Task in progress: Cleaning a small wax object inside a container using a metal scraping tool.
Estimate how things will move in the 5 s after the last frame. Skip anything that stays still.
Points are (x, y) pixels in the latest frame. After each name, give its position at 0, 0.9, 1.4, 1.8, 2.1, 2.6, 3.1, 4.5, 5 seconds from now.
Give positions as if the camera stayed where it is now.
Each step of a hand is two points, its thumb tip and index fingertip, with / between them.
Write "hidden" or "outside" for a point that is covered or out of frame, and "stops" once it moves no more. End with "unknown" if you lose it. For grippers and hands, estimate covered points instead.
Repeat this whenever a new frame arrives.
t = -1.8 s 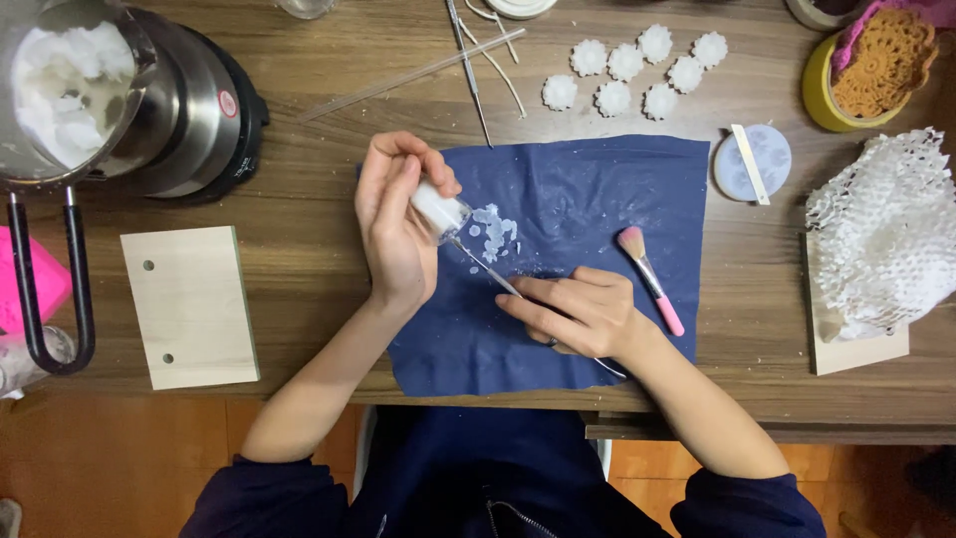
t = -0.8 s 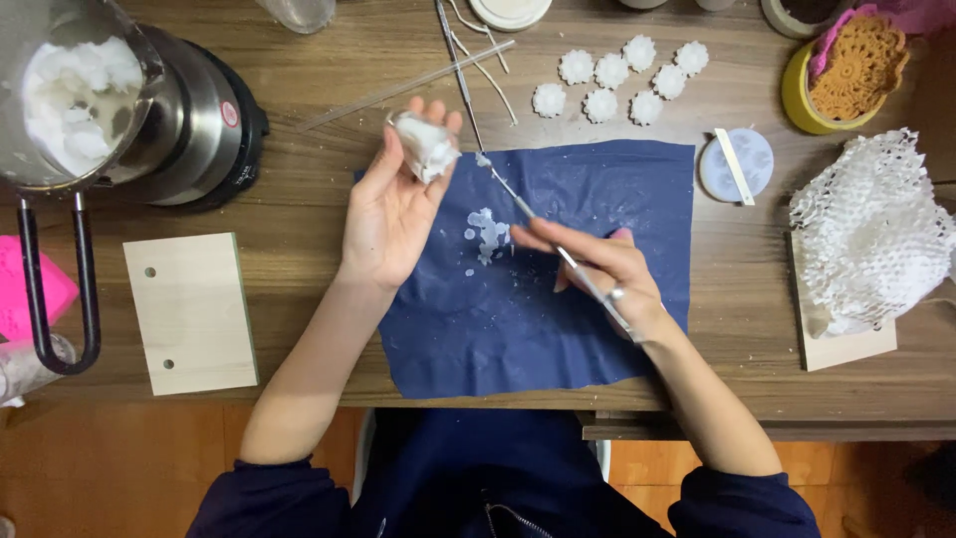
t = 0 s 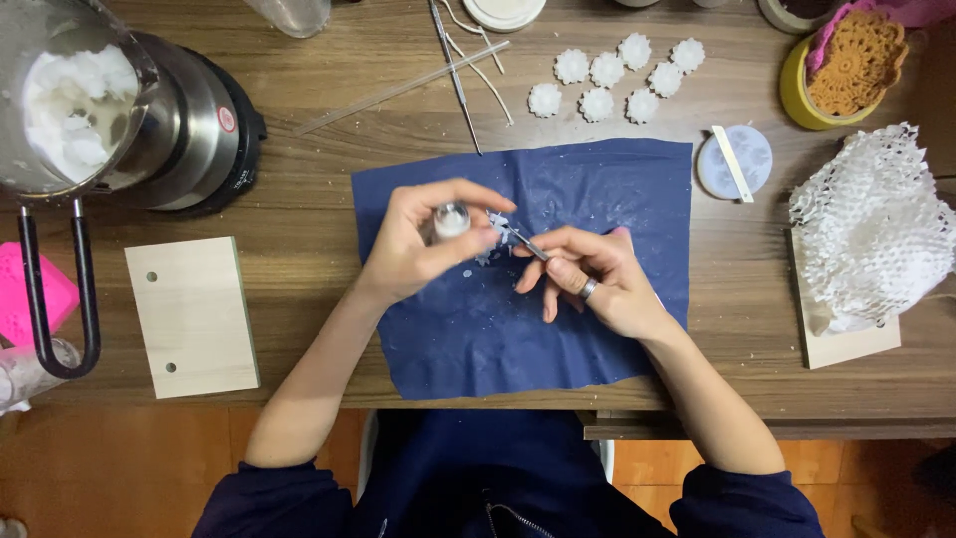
small glass jar with white wax: (451, 223) (442, 239) (436, 249) (426, 255) (419, 247) hidden hidden (438, 247) (460, 201)
metal scraping tool: (559, 266) (556, 268) (559, 274) (553, 280) (549, 274) (559, 252) (563, 242) (573, 236) (561, 236)
left hand: (492, 238)/(501, 207) (505, 239)/(501, 239) (504, 243)/(498, 246) (497, 249)/(490, 250) (486, 235)/(479, 241) (479, 209)/(469, 223) (474, 218)/(482, 217) (452, 177)/(468, 207) (438, 172)/(449, 143)
right hand: (547, 262)/(521, 254) (544, 268)/(518, 260) (546, 273)/(520, 268) (543, 278)/(517, 276) (545, 276)/(522, 273) (555, 253)/(538, 247) (551, 245)/(540, 234) (558, 236)/(555, 232) (551, 235)/(545, 229)

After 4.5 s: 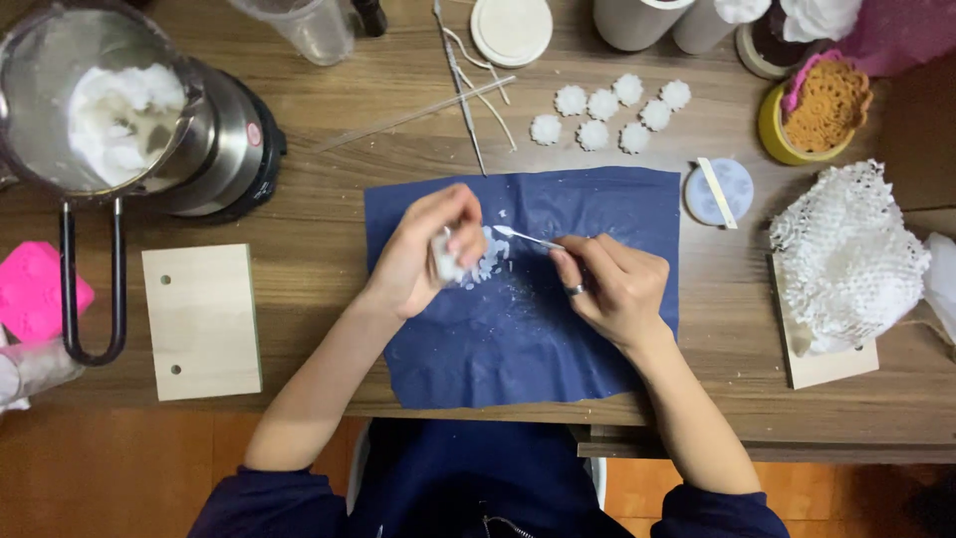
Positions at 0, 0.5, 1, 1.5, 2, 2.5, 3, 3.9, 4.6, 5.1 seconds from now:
small glass jar with white wax: (448, 257) (470, 216) (474, 204) (490, 214) (504, 229) (501, 226) (503, 219) (501, 229) (504, 231) (489, 244)
metal scraping tool: (572, 253) (561, 252) (570, 252) (572, 251) (570, 254) (567, 258) (570, 258) (570, 261) (576, 266) (550, 281)
left hand: (464, 194)/(477, 221) (451, 189)/(462, 164) (472, 208)/(470, 150) (505, 233)/(488, 163) (528, 256)/(519, 184) (514, 240)/(516, 177) (509, 237)/(516, 186) (525, 250)/(516, 204) (523, 254)/(517, 193) (515, 260)/(504, 200)
right hand: (559, 251)/(556, 248) (552, 251)/(547, 245) (563, 249)/(554, 243) (560, 248)/(554, 241) (559, 249)/(550, 243) (558, 252)/(548, 247) (566, 252)/(553, 246) (557, 256)/(545, 242) (565, 257)/(550, 238) (541, 279)/(527, 265)

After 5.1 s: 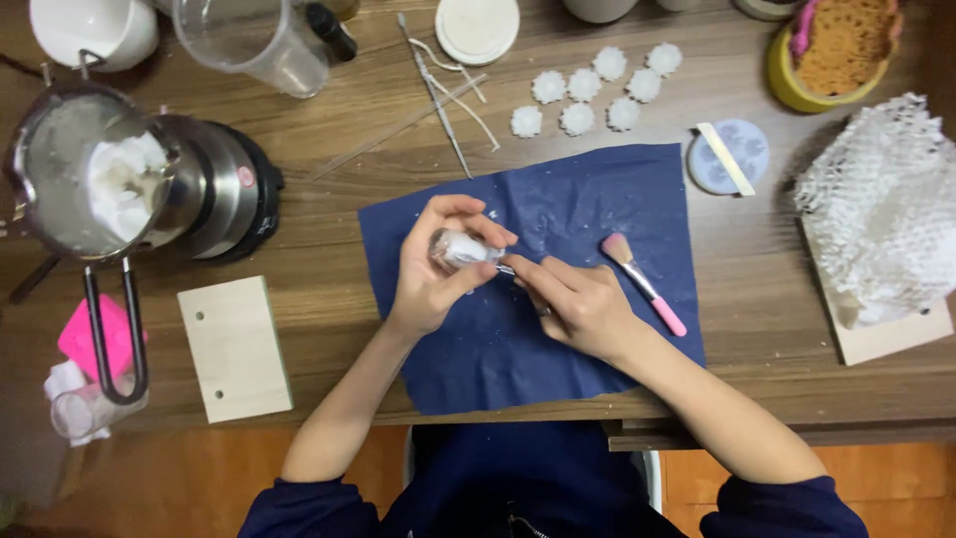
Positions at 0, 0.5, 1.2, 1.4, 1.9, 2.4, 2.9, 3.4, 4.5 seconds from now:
small glass jar with white wax: (466, 251) (472, 243) (462, 249) (459, 249) (462, 256) (455, 254) (435, 236) (421, 219) (463, 245)
metal scraping tool: (535, 281) (542, 265) (537, 268) (536, 267) (536, 271) (538, 275) (531, 265) (541, 254) (554, 297)
left hand: (493, 265)/(478, 204) (507, 266)/(481, 200) (481, 251)/(467, 192) (469, 235)/(466, 192) (497, 268)/(476, 206) (482, 263)/(465, 200) (419, 211)/(431, 171) (377, 180)/(418, 167) (431, 207)/(478, 174)
right hand: (524, 280)/(510, 267) (539, 258)/(517, 241) (533, 273)/(522, 264) (535, 266)/(516, 250) (533, 271)/(515, 262) (527, 268)/(510, 260) (526, 259)/(512, 251) (537, 251)/(529, 242) (516, 275)/(511, 263)

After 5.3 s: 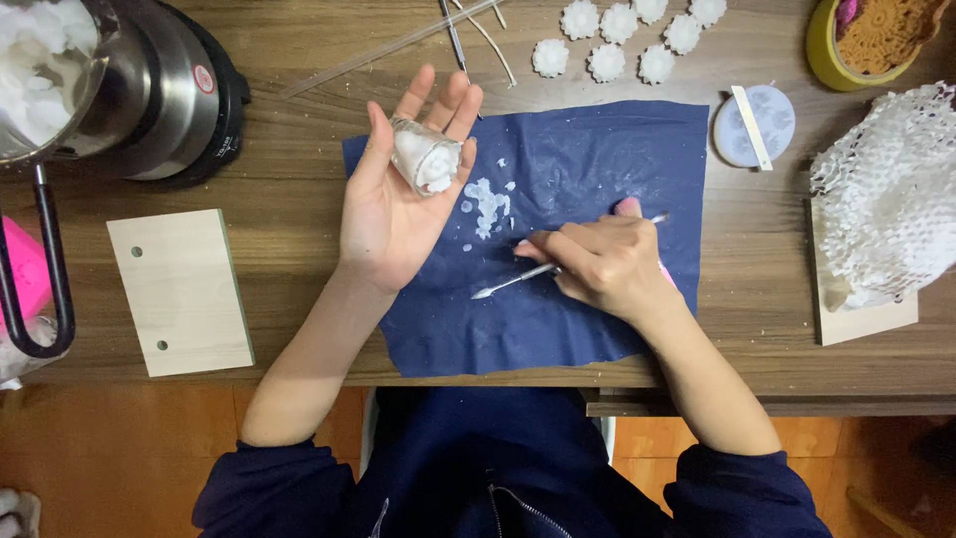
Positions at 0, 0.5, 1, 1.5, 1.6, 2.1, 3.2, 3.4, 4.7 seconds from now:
small glass jar with white wax: (426, 157) (427, 158) (444, 151) (472, 169) (467, 172) (458, 194) (490, 170) (498, 168) (505, 179)
metal scraping tool: (565, 262) (589, 256) (582, 248) (608, 213) (604, 208) (584, 222) (594, 214) (595, 206) (591, 232)
left hand: (377, 106)/(430, 71) (381, 104)/(433, 72) (430, 137)/(446, 80) (513, 199)/(489, 120) (469, 174)/(478, 115) (472, 171)/(473, 162) (518, 206)/(501, 144) (503, 193)/(506, 135) (513, 207)/(496, 127)
right hand: (523, 245)/(548, 245) (543, 237)/(593, 258) (534, 240)/(580, 249) (566, 211)/(596, 221) (580, 203)/(590, 208) (563, 218)/(565, 225) (580, 203)/(578, 201) (588, 200)/(585, 198) (560, 226)/(582, 186)

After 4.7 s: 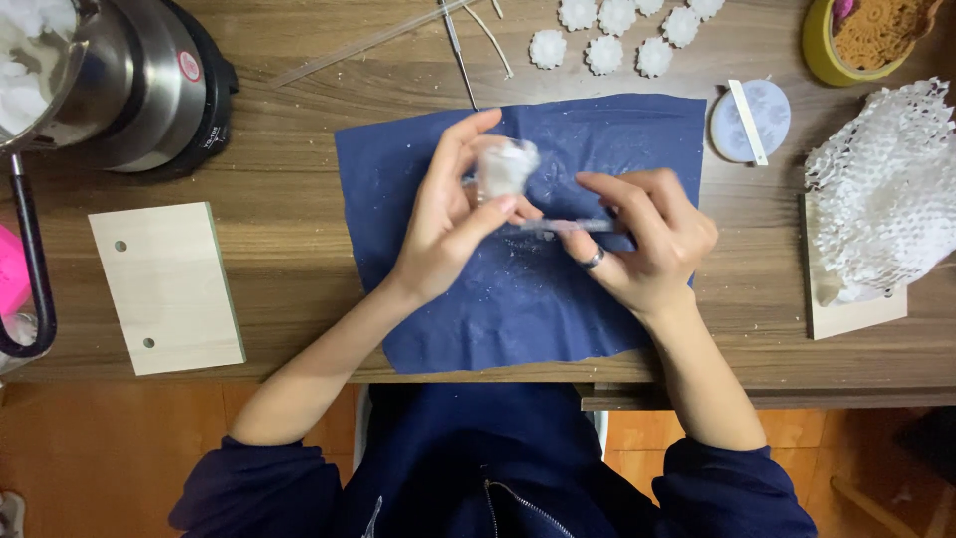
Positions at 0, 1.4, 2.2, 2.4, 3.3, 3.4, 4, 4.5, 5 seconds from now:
small glass jar with white wax: (505, 172) (487, 184) (500, 203) (515, 209) (505, 190) (501, 186) (499, 190) (503, 196) (511, 200)
metal scraping tool: (592, 226) (600, 217) (605, 247) (589, 264) (621, 223) (626, 209) (608, 220) (606, 218) (605, 230)
left hand: (513, 200)/(496, 118) (503, 196)/(505, 141) (541, 227)/(531, 175) (535, 234)/(538, 163) (539, 226)/(530, 148) (542, 225)/(522, 145) (526, 248)/(518, 153) (529, 243)/(526, 156) (530, 234)/(533, 164)
right hand: (561, 220)/(583, 179) (582, 215)/(576, 208) (554, 250)/(573, 217) (537, 249)/(559, 223) (578, 224)/(593, 191) (596, 199)/(596, 189) (574, 216)/(583, 215) (574, 215)/(580, 216) (575, 232)/(580, 228)

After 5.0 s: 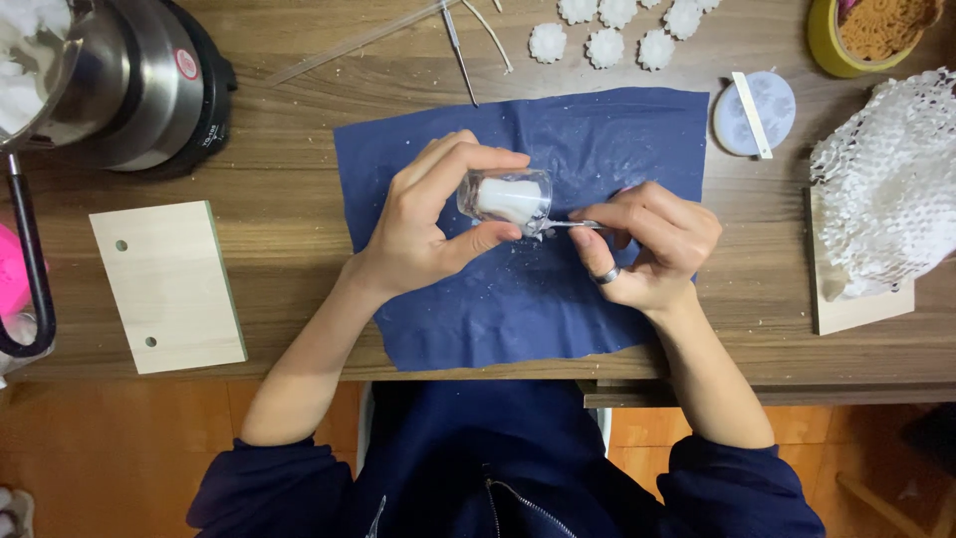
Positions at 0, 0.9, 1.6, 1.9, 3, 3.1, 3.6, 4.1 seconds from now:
small glass jar with white wax: (506, 196) (504, 188) (498, 174) (495, 181) (482, 182) (484, 187) (522, 223) (557, 214)
metal scraping tool: (603, 226) (599, 224) (602, 214) (603, 215) (603, 214) (603, 213) (586, 257) (612, 244)
left hand: (526, 230)/(529, 159) (521, 216)/(519, 151) (513, 211)/(528, 144) (521, 214)/(530, 149) (494, 197)/(516, 137) (498, 205)/(510, 145) (551, 248)/(559, 196) (511, 193)/(557, 177)
right hand: (572, 228)/(578, 223) (576, 219)/(581, 213) (580, 207)/(584, 199) (581, 209)/(586, 201) (580, 210)/(584, 199) (577, 212)/(584, 199) (528, 268)/(549, 205) (554, 238)/(590, 188)

